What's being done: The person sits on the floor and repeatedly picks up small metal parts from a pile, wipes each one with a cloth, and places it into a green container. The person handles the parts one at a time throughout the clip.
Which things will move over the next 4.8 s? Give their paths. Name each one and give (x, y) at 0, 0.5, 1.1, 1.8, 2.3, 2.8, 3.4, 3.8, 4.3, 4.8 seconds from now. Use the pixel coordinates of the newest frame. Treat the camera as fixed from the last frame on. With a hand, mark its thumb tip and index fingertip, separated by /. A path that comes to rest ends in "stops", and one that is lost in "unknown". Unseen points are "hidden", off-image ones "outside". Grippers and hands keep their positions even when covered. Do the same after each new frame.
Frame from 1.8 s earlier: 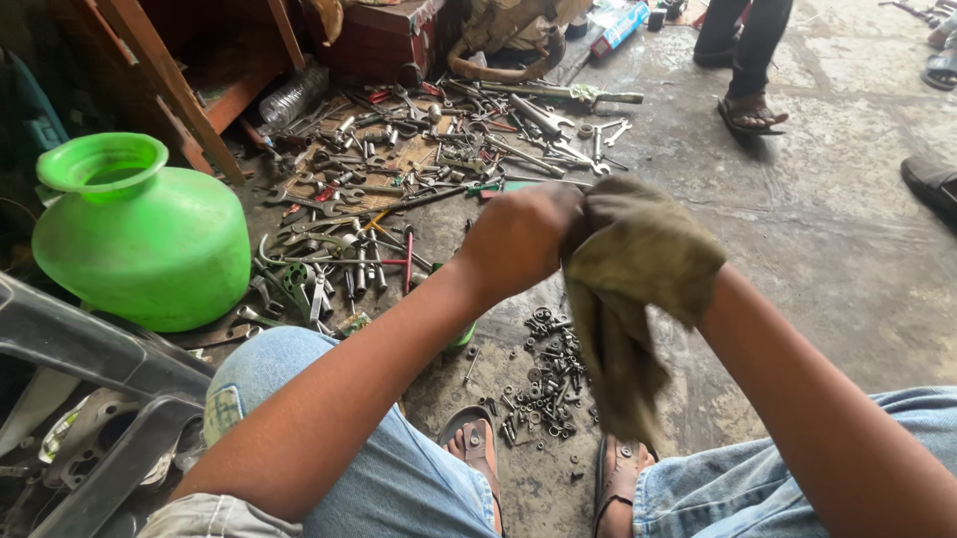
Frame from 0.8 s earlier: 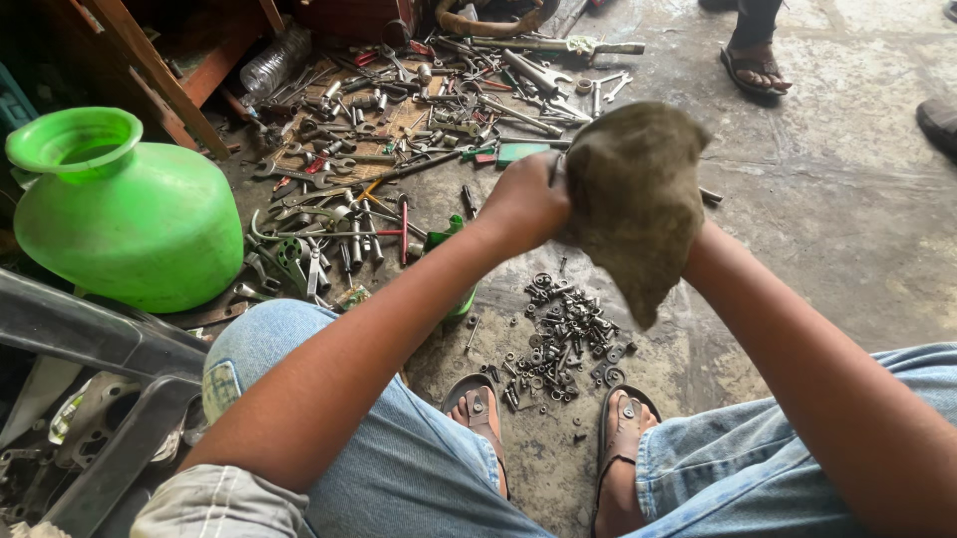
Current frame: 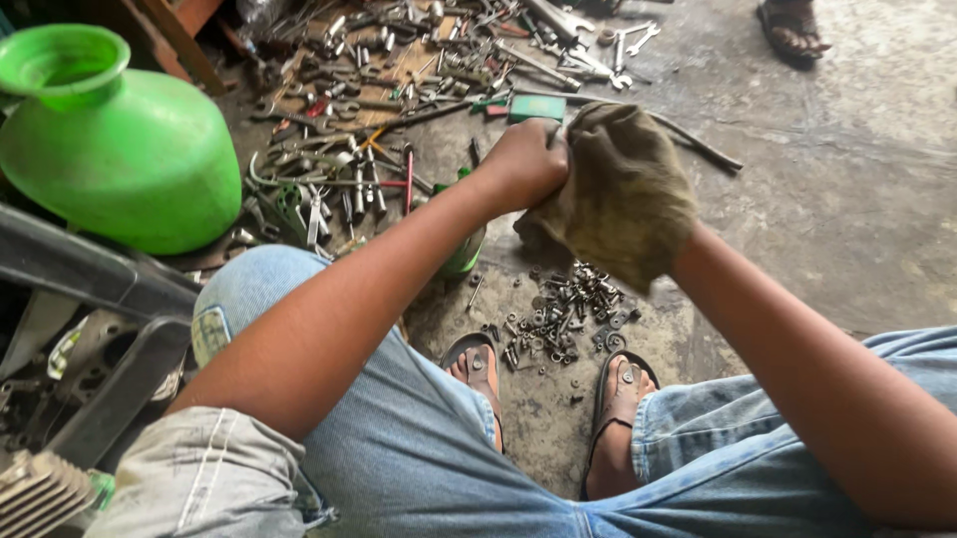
olive-green cloth rag: (621, 194) (622, 200) (627, 190) (622, 185) (723, 127) (715, 139) (713, 136) (755, 132) (726, 144) (691, 170)
long thin steel bolt: (474, 294) (474, 294) (474, 294) (474, 294) (474, 294) (474, 294) (474, 294) (504, 264) (543, 224) (583, 183)
left hand: (564, 139)/(559, 146) (561, 153)/(569, 170) (561, 150)/(570, 172) (569, 116)/(556, 123) (492, 148)/(487, 140) (454, 192)/(453, 179) (468, 249)/(474, 242) (461, 315)/(447, 303) (479, 312)/(477, 309) (558, 199)/(556, 201)
right hand: (575, 158)/(570, 148) (598, 155)/(583, 140) (594, 144)/(590, 121) (603, 118)/(598, 107) (714, 69)/(708, 67) (723, 73)/(704, 84) (712, 88)/(692, 94) (775, 82)/(751, 86) (746, 99)/(724, 109) (659, 168)/(674, 162)

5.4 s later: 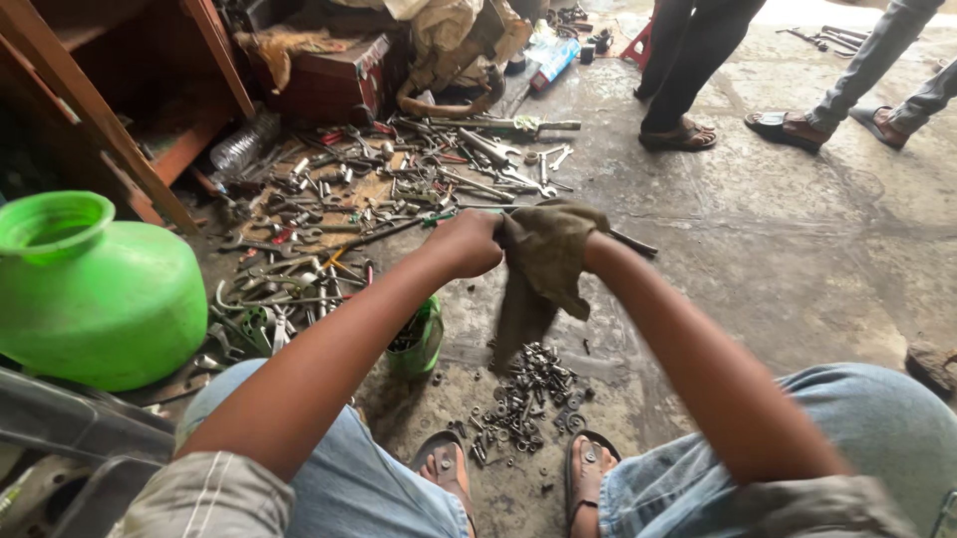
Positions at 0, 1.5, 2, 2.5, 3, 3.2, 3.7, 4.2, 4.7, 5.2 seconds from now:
olive-green cloth rag: (546, 257) (572, 254) (561, 264) (556, 270) (568, 265) (579, 262) (572, 261) (573, 258) (568, 274) (570, 252)
left hand: (489, 246)/(503, 238) (504, 223)/(502, 223) (519, 217)/(508, 234) (521, 231)/(498, 260) (491, 204)/(480, 241) (492, 197)/(478, 240) (480, 194)/(478, 227) (426, 148)/(482, 158) (411, 142)/(484, 154) (445, 162)/(496, 174)
right hand: (513, 259)/(506, 235) (558, 259)/(559, 256) (535, 257)/(529, 248) (538, 240)/(523, 240) (544, 244)/(538, 234) (559, 251)/(547, 232) (560, 221)/(551, 219) (564, 210)/(553, 216) (549, 236)/(542, 241) (554, 223)/(550, 218)

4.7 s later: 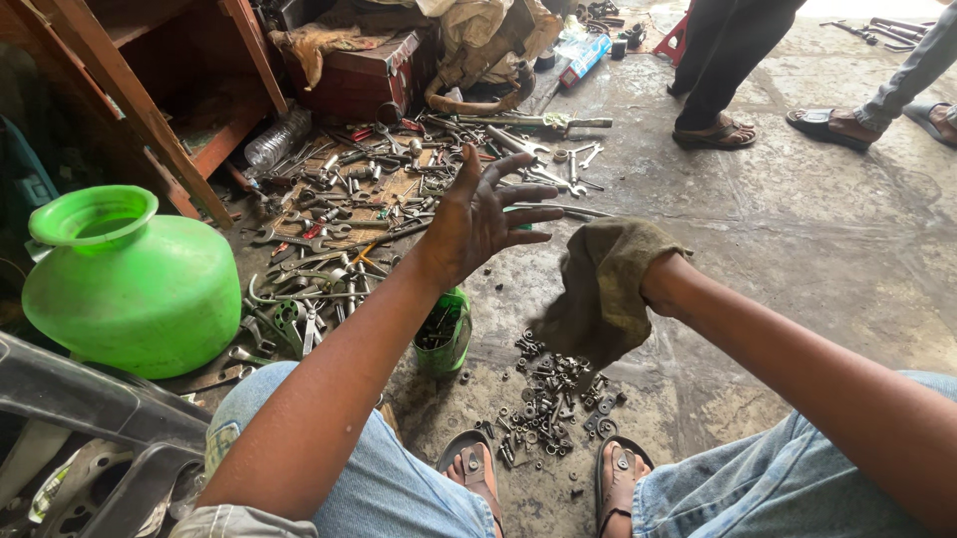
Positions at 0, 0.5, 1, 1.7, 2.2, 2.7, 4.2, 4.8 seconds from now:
olive-green cloth rag: (610, 281) (614, 258) (613, 266) (612, 270) (619, 263) (646, 239) (641, 261) (703, 214)
long thin steel bolt: hidden hidden hidden (572, 246) (575, 233) (496, 252) hidden hidden
left hand: (464, 145)/(532, 158) (496, 166)/(542, 179) (542, 210)/(553, 208) (571, 251)/(575, 234) (564, 237)/(561, 231) (486, 244)/(486, 242) (477, 366)/(480, 366) (464, 406)/(468, 403)
right hand: (592, 242)/(584, 247) (598, 229)/(593, 224) (604, 225)/(596, 225) (598, 233)/(590, 226) (605, 218)/(593, 209) (645, 191)/(635, 182) (641, 213)/(634, 220) (706, 195)/(692, 199)

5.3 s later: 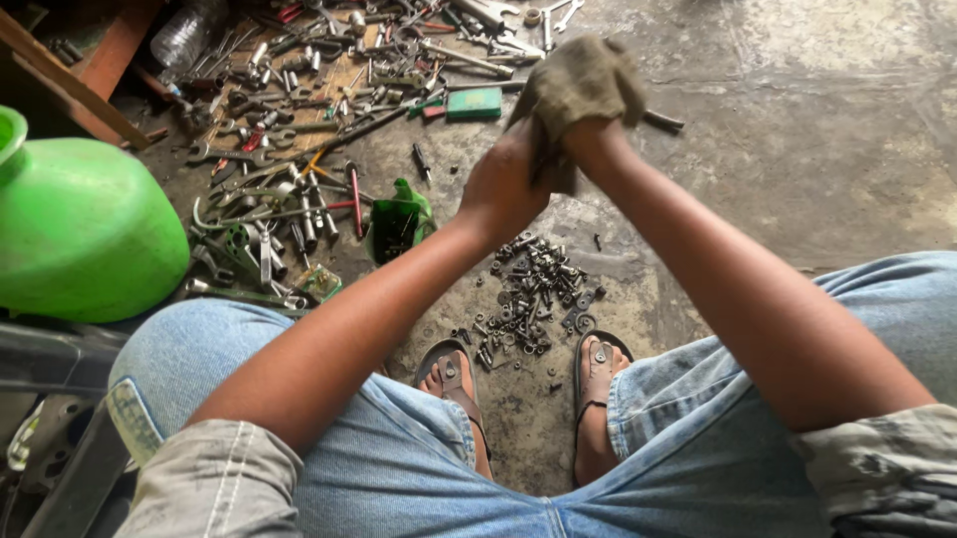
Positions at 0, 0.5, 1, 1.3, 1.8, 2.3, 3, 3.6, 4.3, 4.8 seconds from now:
olive-green cloth rag: (580, 93) (615, 68) (656, 91) (689, 92) (671, 81) (678, 86) (686, 86) (686, 83) (664, 103) (586, 120)
flat dark metal strip with hole: hidden hidden hidden hidden hidden hidden hidden hidden (552, 41) (530, 20)
left hand: (567, 151)/(550, 127) (565, 140)/(571, 136) (579, 229)/(594, 190) (564, 312)/(564, 308) (569, 300)/(561, 286) (575, 308)/(564, 286) (564, 301)/(561, 281) (566, 304)/(563, 294) (528, 66)/(532, 69) (529, 108)/(548, 91)
right hand: (537, 110)/(543, 117) (545, 105)/(548, 115) (627, 33)/(623, 46) (651, 13)/(648, 26) (637, 37)/(636, 47) (635, 47)/(634, 56) (636, 52)/(635, 59) (650, 40)/(647, 47) (645, 9)/(622, 20) (497, 96)/(503, 81)

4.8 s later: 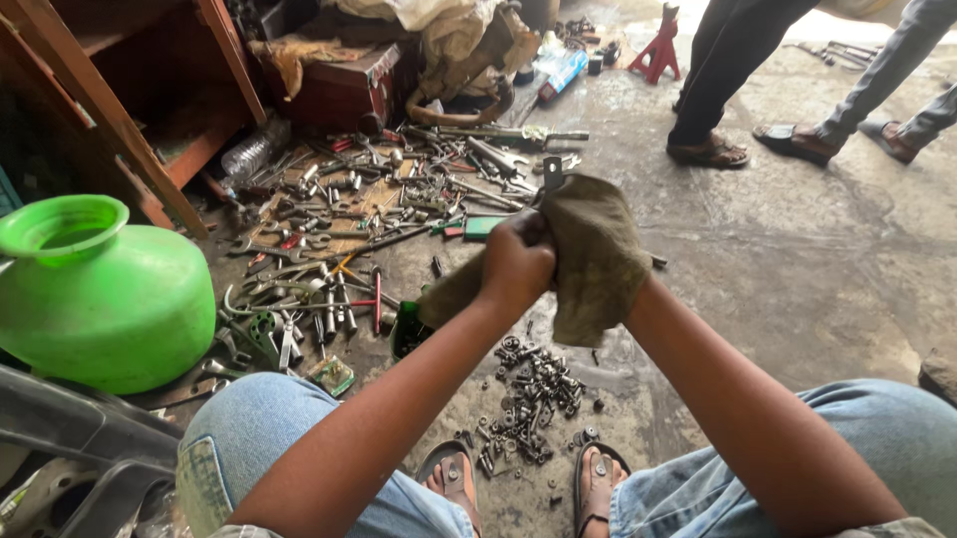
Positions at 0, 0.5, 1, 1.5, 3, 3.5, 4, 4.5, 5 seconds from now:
olive-green cloth rag: (592, 254) (606, 249) (595, 249) (603, 247) (600, 256) (587, 266) (581, 255) (561, 261) (558, 266)
flat dark metal strip with hole: (550, 182) (563, 196) (555, 194) (548, 192) (575, 186) (551, 193) (560, 186) (555, 192) (546, 210)
left hand: (546, 241)/(561, 230) (565, 235)/(567, 245) (561, 261)/(564, 264) (555, 230)/(555, 242) (552, 243)/(544, 245) (510, 190)/(510, 192) (515, 229)/(521, 251) (474, 205)/(481, 227) (490, 213)/(505, 193)
right hand: (523, 232)/(528, 221) (548, 198)/(541, 207) (557, 231)/(561, 226) (600, 174)/(553, 182) (574, 192)/(563, 199) (562, 210)/(555, 210) (562, 210)/(560, 207) (562, 213)/(553, 210) (558, 236)/(564, 236)

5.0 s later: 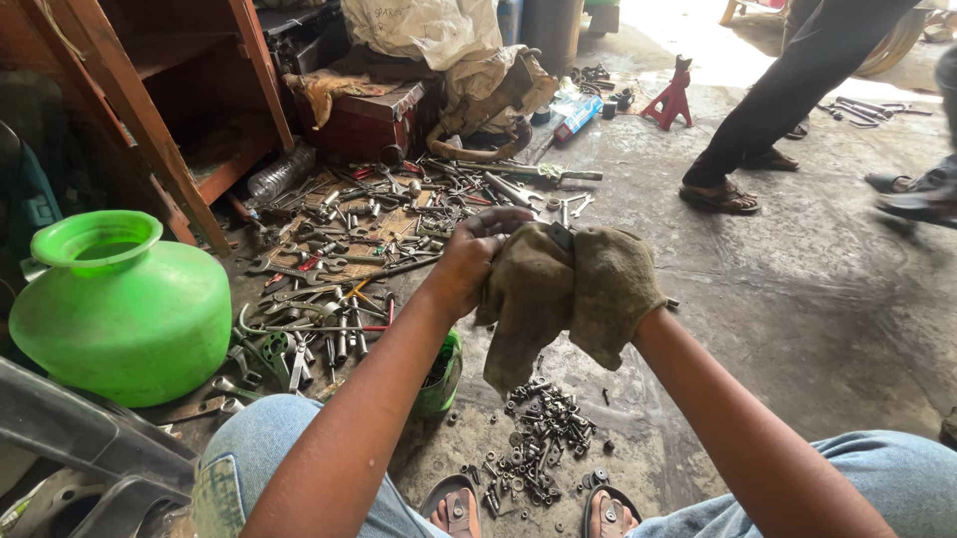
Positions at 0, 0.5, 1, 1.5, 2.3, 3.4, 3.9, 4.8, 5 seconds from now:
olive-green cloth rag: (571, 291) (574, 297) (583, 287) (584, 304) (588, 287) (574, 295) (586, 294) (586, 297) (584, 307)
flat dark metal strip with hole: (561, 236) (549, 237) (540, 256) (540, 258) (530, 258) (521, 245) (537, 255) hidden hidden
left hand: (506, 237)/(522, 218) (533, 242)/(537, 265) (512, 245)/(520, 241) (536, 265)/(538, 263) (535, 267)/(544, 259) (533, 247)/(541, 245) (545, 248)/(551, 250) (547, 242)/(549, 240) (558, 255)/(561, 237)
right hand: (571, 262)/(577, 263) (559, 249)/(560, 248) (556, 269)/(546, 258) (563, 277)/(557, 262) (553, 268)/(552, 263) (555, 300)/(552, 277) (555, 276)/(559, 266) (554, 282)/(555, 257) (550, 286)/(550, 257)

